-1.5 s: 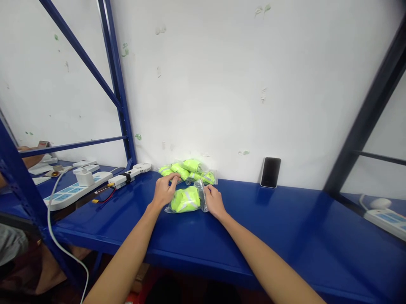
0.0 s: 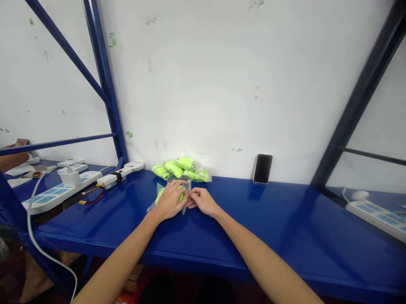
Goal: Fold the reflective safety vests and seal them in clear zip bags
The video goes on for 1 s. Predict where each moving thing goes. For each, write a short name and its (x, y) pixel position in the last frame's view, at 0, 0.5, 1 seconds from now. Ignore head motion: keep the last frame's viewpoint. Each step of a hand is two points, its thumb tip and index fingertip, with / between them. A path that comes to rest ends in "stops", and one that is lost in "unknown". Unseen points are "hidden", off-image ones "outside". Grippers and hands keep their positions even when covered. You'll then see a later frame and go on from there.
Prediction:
left hand: (187, 195)/(186, 198) (161, 181)/(161, 182) (160, 185)/(161, 195)
right hand: (188, 193)/(188, 198) (195, 193)/(195, 193) (185, 197)/(190, 203)

